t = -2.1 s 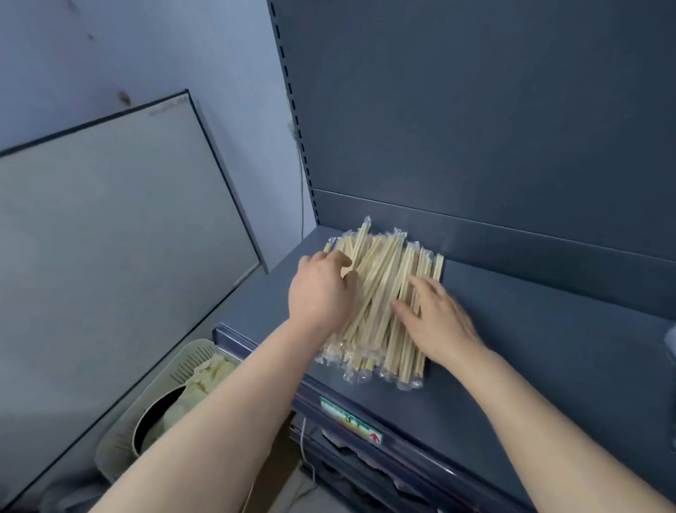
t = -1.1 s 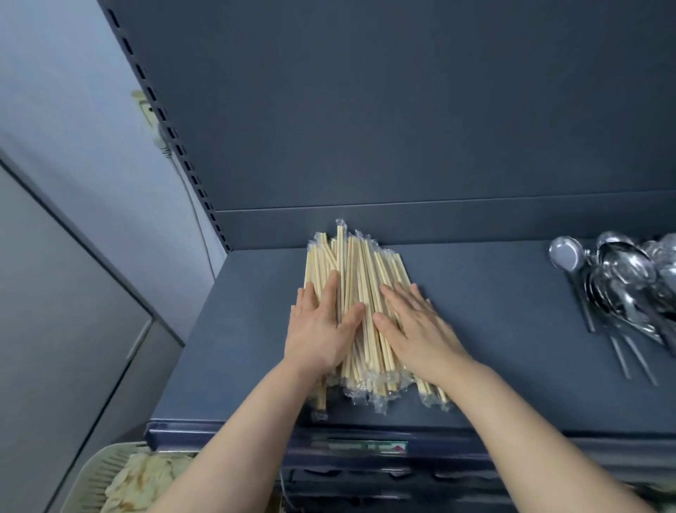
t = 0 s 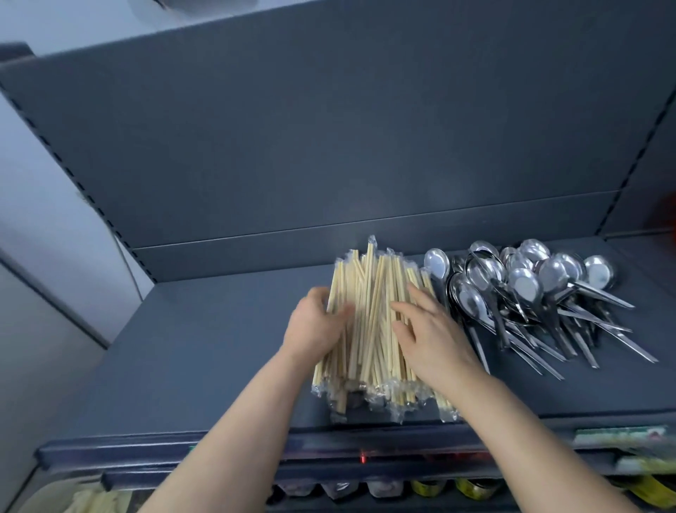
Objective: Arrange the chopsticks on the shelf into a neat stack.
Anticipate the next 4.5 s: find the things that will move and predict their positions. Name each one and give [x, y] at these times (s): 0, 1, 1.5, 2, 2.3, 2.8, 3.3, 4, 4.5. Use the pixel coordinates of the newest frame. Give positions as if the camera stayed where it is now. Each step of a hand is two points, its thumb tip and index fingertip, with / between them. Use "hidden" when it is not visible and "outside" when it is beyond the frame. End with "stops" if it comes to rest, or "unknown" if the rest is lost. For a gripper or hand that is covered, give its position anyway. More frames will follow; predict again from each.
pile of wrapped chopsticks: [378, 330] [393, 327] stops
bundle of wrapped chopsticks: hidden [340, 316] [273, 243] [238, 272] [237, 269] [228, 323] [237, 326] [240, 306] [253, 282]
left hand: [353, 299]/[333, 293] [352, 292]/[344, 297] [271, 257]/[271, 252] [234, 272]/[230, 269] [231, 266]/[228, 269] [190, 321]/[186, 305] [197, 331]/[213, 303] [205, 313]/[211, 295] [209, 288]/[228, 262]
right hand: [393, 315]/[387, 292] [388, 322]/[394, 282] [248, 311]/[251, 285] [220, 326]/[227, 305] [217, 317]/[226, 300] [239, 340]/[241, 313] [246, 334]/[251, 303] [243, 305]/[252, 292] [282, 287]/[269, 258]

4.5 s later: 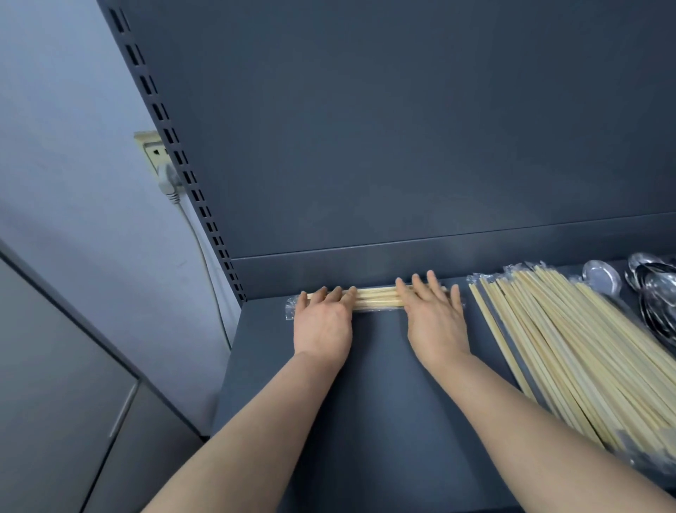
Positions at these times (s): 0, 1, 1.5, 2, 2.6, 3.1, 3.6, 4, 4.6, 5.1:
bundle of wrapped chopsticks: hidden hidden hidden [536, 349] [525, 287] [445, 302] [381, 368] [395, 364] [382, 332] [382, 327]
left hand: [336, 309]/[350, 276] [378, 320]/[399, 291] [527, 326]/[524, 340] [546, 313]/[542, 321] [576, 284]/[555, 277] [469, 285]/[459, 283] [332, 367]/[311, 343] [377, 369]/[374, 336] [358, 339]/[357, 312] [354, 334]/[361, 318]
right hand: [424, 306]/[401, 271] [463, 318]/[439, 309] [600, 344]/[582, 337] [621, 337]/[595, 331] [504, 356]/[508, 339] [486, 366]/[476, 337] [433, 381]/[406, 359] [434, 339]/[414, 329] [421, 336]/[415, 301] [417, 333]/[413, 302]

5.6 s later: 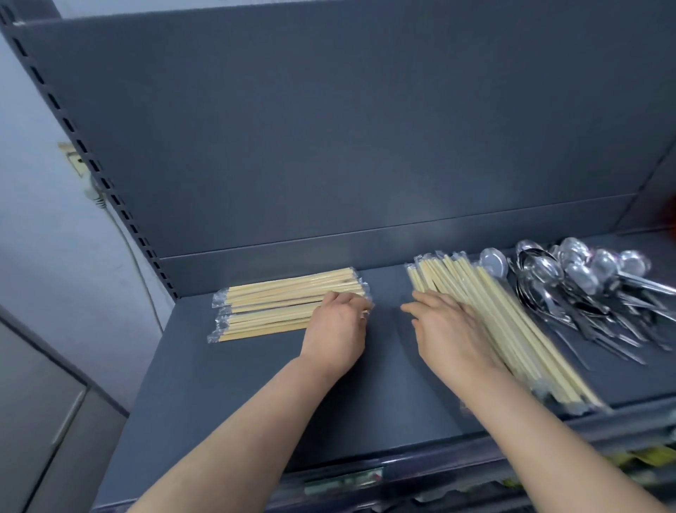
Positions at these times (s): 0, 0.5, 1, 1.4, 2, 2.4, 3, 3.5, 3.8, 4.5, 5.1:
bundle of wrapped chopsticks: hidden hidden [447, 314] [439, 240] [398, 261] [311, 326] [304, 334] [303, 325] [307, 326] [301, 328] [301, 328]
left hand: [357, 316]/[369, 304] [473, 294]/[454, 314] [453, 293]/[452, 299] [458, 240]/[458, 239] [428, 260]/[423, 268] [272, 316]/[238, 309] [284, 341]/[285, 311] [272, 331]/[284, 301] [300, 332]/[314, 311] [485, 296]/[460, 312] [462, 275]/[460, 278]
right hand: [420, 314]/[399, 294] [508, 321]/[488, 319] [512, 314]/[495, 313] [464, 298]/[456, 266] [392, 308]/[390, 309] [349, 322]/[343, 310] [330, 334]/[325, 300] [333, 322]/[327, 292] [373, 319]/[353, 305] [510, 319]/[494, 320] [511, 309]/[496, 293]

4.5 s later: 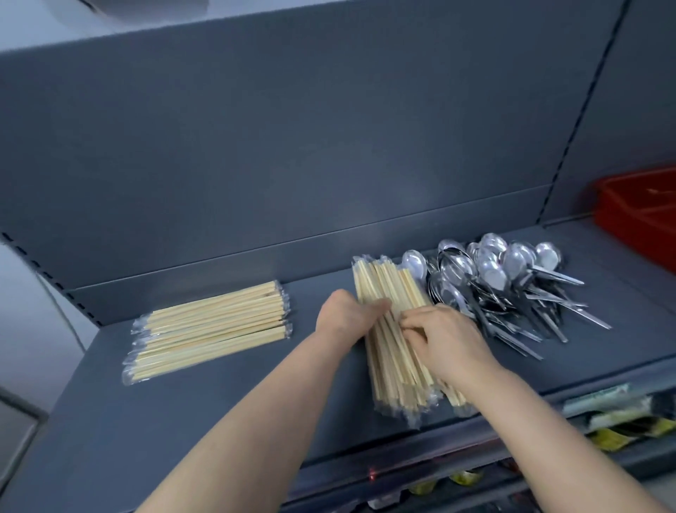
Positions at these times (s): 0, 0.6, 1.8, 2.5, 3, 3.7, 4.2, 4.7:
bundle of wrapped chopsticks: hidden [352, 304] [180, 302] [200, 380] [207, 363] [196, 373] stops
left hand: [389, 301]/[363, 320] [359, 283]/[358, 286] [202, 288]/[194, 282] [186, 393]/[182, 346] [163, 383]/[191, 337] [307, 330]/[314, 335] [401, 308]/[385, 317] [377, 281]/[380, 287]
right hand: [406, 324]/[395, 325] [403, 314]/[394, 298] [241, 348]/[246, 340] [228, 383]/[237, 329] [243, 357]/[240, 324] [396, 338]/[367, 310] [413, 334]/[406, 324] [394, 316]/[407, 276]

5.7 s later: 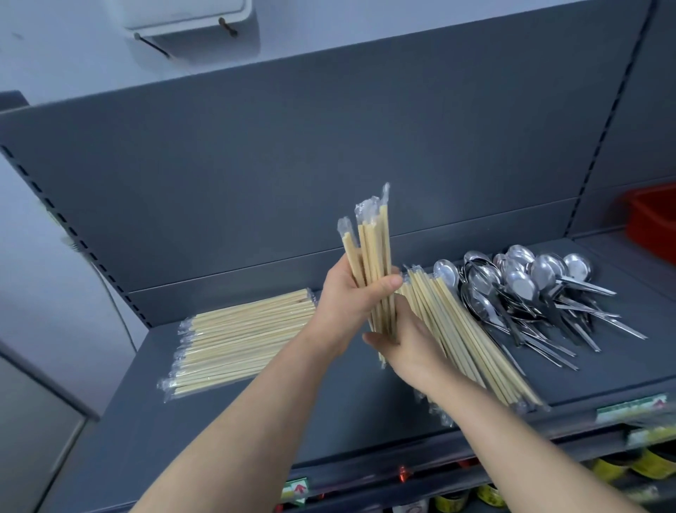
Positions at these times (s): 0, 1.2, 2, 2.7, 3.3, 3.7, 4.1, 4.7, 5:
bundle of wrapped chopsticks: [374, 275] [236, 400] [241, 381] [240, 388] stops
bundle of wrapped chopsticks: hidden hidden hidden hidden hidden [409, 328] [385, 260] [367, 283] [273, 365]
left hand: [397, 279]/[387, 268] [217, 400]/[209, 361] [225, 387]/[222, 355] [298, 365]/[312, 350] [432, 321]/[410, 329] [423, 308]/[411, 314] [409, 272]/[399, 267] [392, 276]/[387, 280] [243, 336]/[220, 348]
right hand: [364, 325]/[373, 296] [251, 402]/[252, 350] [276, 373]/[281, 335] [348, 356]/[335, 331] [463, 343]/[448, 338] [476, 347]/[453, 339] [384, 332]/[380, 319] [370, 340]/[375, 326] [321, 384]/[303, 351]

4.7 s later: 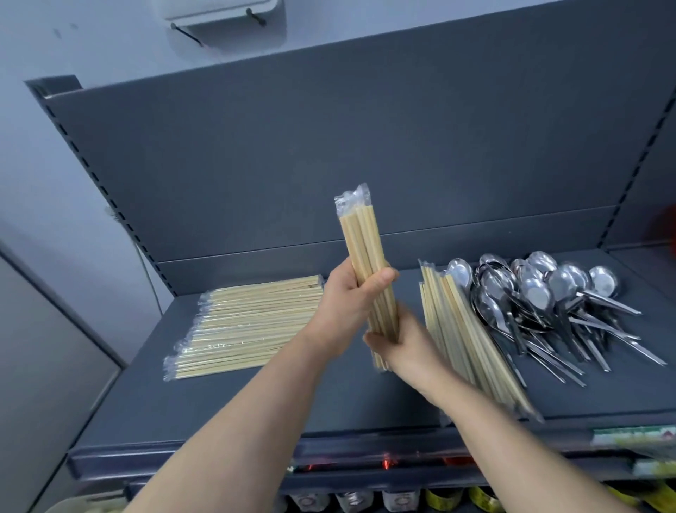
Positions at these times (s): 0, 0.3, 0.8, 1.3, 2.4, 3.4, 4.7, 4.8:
bundle of wrapped chopsticks: [369, 275] [263, 346] [220, 386] [228, 380] [237, 379] stops
bundle of wrapped chopsticks: hidden hidden hidden hidden hidden [409, 279] [235, 379] [229, 388]
left hand: [390, 271]/[386, 274] [245, 313]/[228, 321] [203, 365]/[188, 342] [229, 380]/[221, 336] [384, 356]/[389, 344] [428, 284]/[430, 285] [201, 358]/[175, 358] [193, 373]/[158, 363]
right hand: [364, 330]/[371, 318] [314, 366]/[303, 334] [260, 387]/[257, 341] [275, 368]/[283, 330] [445, 373]/[427, 337] [442, 338]/[447, 299] [270, 383]/[260, 360] [263, 394]/[251, 366]

